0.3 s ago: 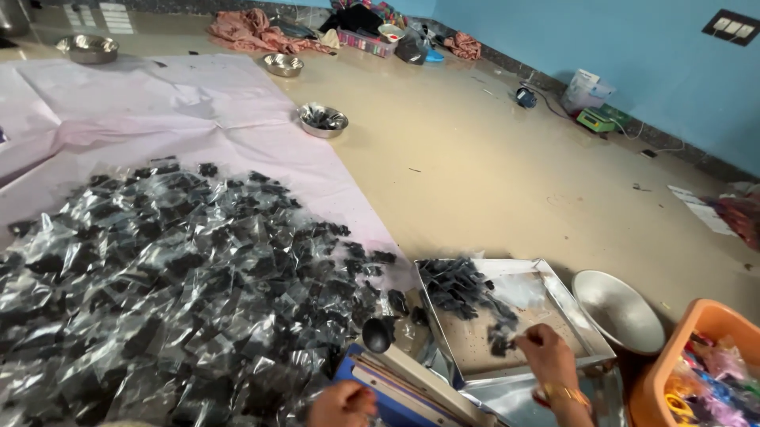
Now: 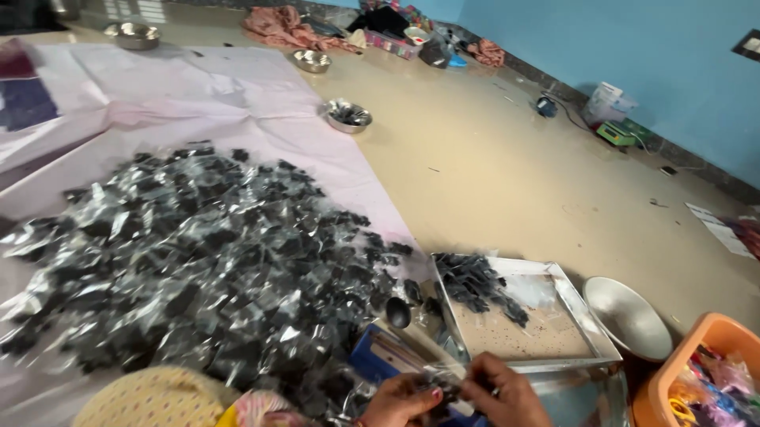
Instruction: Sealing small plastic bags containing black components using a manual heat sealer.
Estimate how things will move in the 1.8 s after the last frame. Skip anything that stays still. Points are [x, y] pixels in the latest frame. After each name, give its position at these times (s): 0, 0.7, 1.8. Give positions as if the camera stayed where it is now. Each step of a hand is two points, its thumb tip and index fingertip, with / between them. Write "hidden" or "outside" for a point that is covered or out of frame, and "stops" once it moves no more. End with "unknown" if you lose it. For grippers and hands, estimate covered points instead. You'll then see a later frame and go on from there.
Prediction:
small clear plastic bag of black components: [442, 390] [415, 395] [403, 385]
left hand: [435, 393]/[436, 381] [418, 381]/[424, 381] [389, 370]/[389, 377]
right hand: [465, 382]/[471, 378] [435, 398]/[427, 383] [429, 385]/[437, 387]

